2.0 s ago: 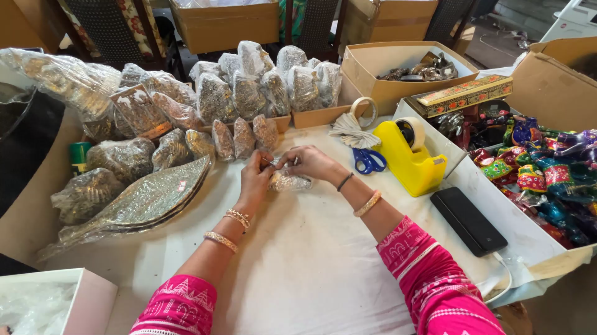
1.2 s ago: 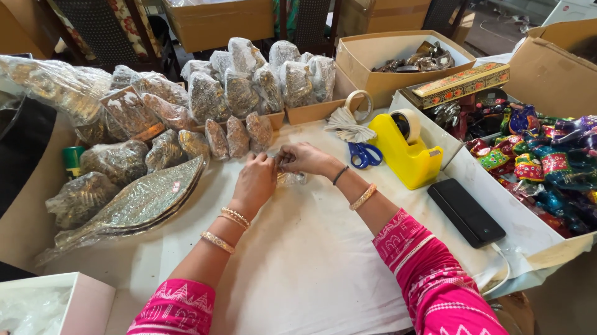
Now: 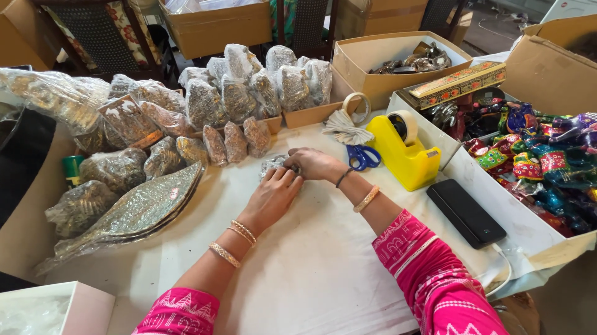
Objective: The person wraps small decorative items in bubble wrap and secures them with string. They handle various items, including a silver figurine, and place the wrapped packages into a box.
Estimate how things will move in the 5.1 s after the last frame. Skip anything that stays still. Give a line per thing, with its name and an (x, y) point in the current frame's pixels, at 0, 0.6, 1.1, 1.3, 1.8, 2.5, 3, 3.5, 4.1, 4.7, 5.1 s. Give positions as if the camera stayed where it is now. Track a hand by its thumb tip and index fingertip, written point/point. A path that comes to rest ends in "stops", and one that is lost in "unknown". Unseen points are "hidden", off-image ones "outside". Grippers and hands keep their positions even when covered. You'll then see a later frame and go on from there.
small metal figurine in bubble wrap: (277, 167) (294, 171) (292, 175) (285, 174) (283, 176) (282, 172) stops
left hand: (295, 191)/(298, 182) (283, 200)/(291, 189) (285, 194)/(285, 186) (274, 189)/(279, 168) (283, 194)/(284, 169) (285, 182)/(286, 164) (285, 182)/(287, 169) (285, 182)/(281, 165) (285, 180)/(283, 168) (284, 181)/(278, 172) (282, 180)/(277, 174)
right hand: (298, 175)/(289, 170) (294, 160)/(288, 158) (309, 177)/(299, 163) (299, 172)/(297, 165) (297, 180)/(291, 172) (294, 169)/(297, 162) (297, 174)/(295, 169) (293, 176)/(294, 167) (296, 172)/(291, 167) (295, 174)/(292, 171) (290, 176)/(291, 168)

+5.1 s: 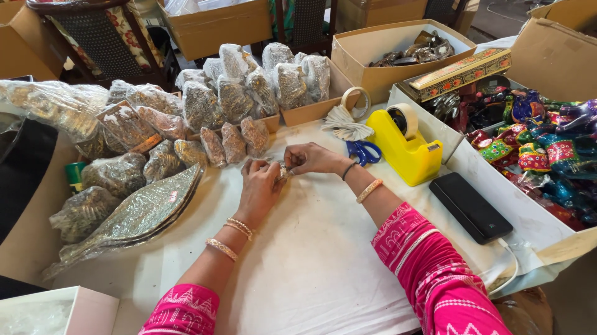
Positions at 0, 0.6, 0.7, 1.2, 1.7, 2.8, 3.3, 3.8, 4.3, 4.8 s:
small metal figurine in bubble wrap: (279, 171) (278, 170) (278, 170) (275, 172) (260, 167) stops
left hand: (283, 179)/(278, 174) (284, 182)/(276, 175) (284, 183)/(276, 174) (280, 181)/(269, 168) (287, 190)/(291, 172) (285, 196)/(289, 178) stops
right hand: (291, 175)/(292, 167) (292, 175)/(289, 165) (292, 175)/(288, 165) (292, 175)/(288, 164) (295, 171)/(288, 162) (428, 133)/(435, 131) (436, 127)/(446, 123) (441, 127)/(437, 124) (448, 117)/(449, 116) (452, 112)/(451, 112)

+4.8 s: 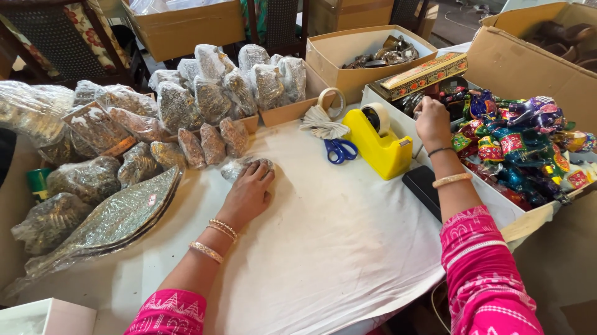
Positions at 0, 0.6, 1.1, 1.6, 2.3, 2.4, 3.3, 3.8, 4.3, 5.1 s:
small metal figurine in bubble wrap: (241, 167) (241, 169) (245, 167) (245, 167) (246, 168) (246, 168) (256, 172) (263, 165) (259, 166) (245, 166)
left hand: (266, 193)/(270, 174) (267, 192)/(272, 174) (268, 192)/(271, 176) (270, 193)/(273, 175) (269, 193)/(270, 168) (270, 193)/(270, 168) (247, 170)/(236, 152) (259, 177)/(251, 141) (252, 177)/(233, 148) (243, 185)/(241, 147)
right hand: (421, 109)/(419, 110) (346, 101)/(347, 97) (280, 164)/(279, 155) (278, 166)/(277, 157) (284, 167)/(282, 150) (282, 165)/(278, 151) (279, 159)/(274, 152) (276, 175)/(271, 162) (282, 172)/(273, 163) (271, 175)/(270, 164)

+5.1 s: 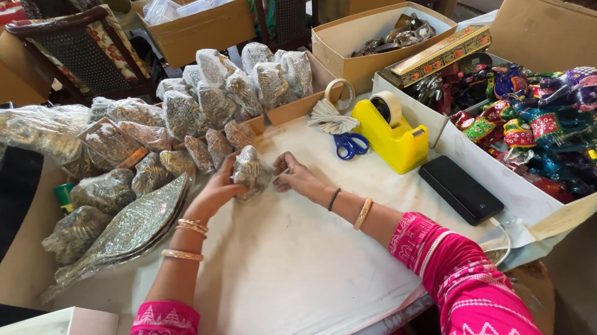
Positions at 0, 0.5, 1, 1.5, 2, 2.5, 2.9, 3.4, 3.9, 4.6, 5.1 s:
small metal figurine in bubble wrap: (249, 171) (250, 173) (259, 173) (259, 168) (253, 168) (269, 133) (275, 129) (280, 124) (284, 123) (264, 129) (264, 129)
left hand: (248, 190)/(244, 152) (250, 202)/(233, 185) (249, 200)/(247, 174) (260, 189)/(245, 162) (259, 187)/(241, 160) (273, 148)/(262, 125) (277, 145)/(261, 124) (273, 135)/(268, 112) (281, 135)/(276, 101) (327, 216)/(319, 187) (327, 238)/(326, 198)
right hand: (277, 178)/(276, 166) (273, 185)/(267, 167) (268, 187)/(273, 172) (266, 186)/(270, 162) (288, 155)/(294, 146) (289, 152)/(294, 145) (288, 152)/(293, 145) (288, 153)/(293, 144) (289, 153)/(294, 145) (293, 158)/(298, 144) (319, 158)/(322, 142)

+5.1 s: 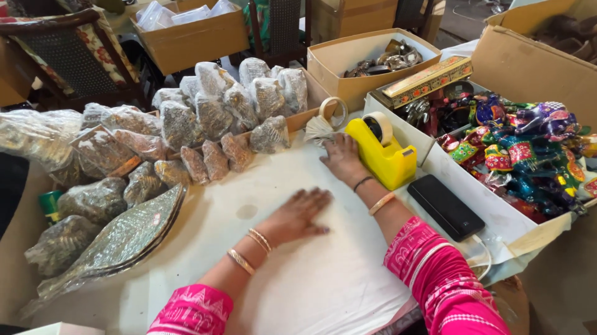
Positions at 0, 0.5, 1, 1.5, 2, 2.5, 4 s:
small crumpled scrap of clear plastic wrap: hidden hidden hidden (39, 334) (42, 298) (67, 304) (198, 188)
left hand: (327, 232)/(328, 196) (279, 216)/(270, 204) outside outside outside outside/(33, 331) outside/(26, 325)
right hand: (321, 160)/(325, 144) (318, 151)/(324, 139) (312, 151)/(317, 138) (286, 152)/(284, 139) (129, 268)/(111, 242) (98, 296)/(66, 268) (195, 189)/(192, 178)

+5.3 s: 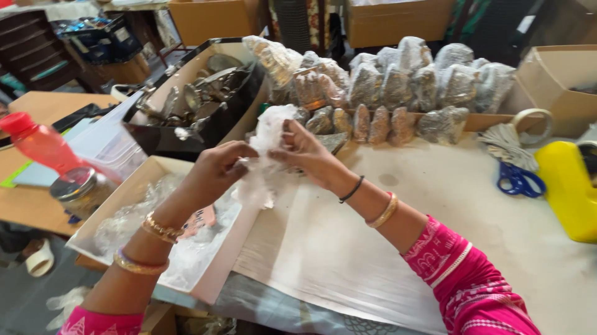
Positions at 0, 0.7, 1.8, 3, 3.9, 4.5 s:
larger sheet of clear bubble wrap: (265, 154) (421, 114) (401, 155) (410, 147) (407, 148) (404, 159)
left hand: (246, 166)/(253, 155) (413, 113)/(412, 98) (404, 119)/(397, 95) (411, 120)/(404, 108) (395, 115)/(395, 111) (404, 127)/(396, 126)
right hand: (271, 156)/(274, 122) (437, 101)/(443, 92) (420, 117)/(419, 105) (415, 112)/(420, 112) stops

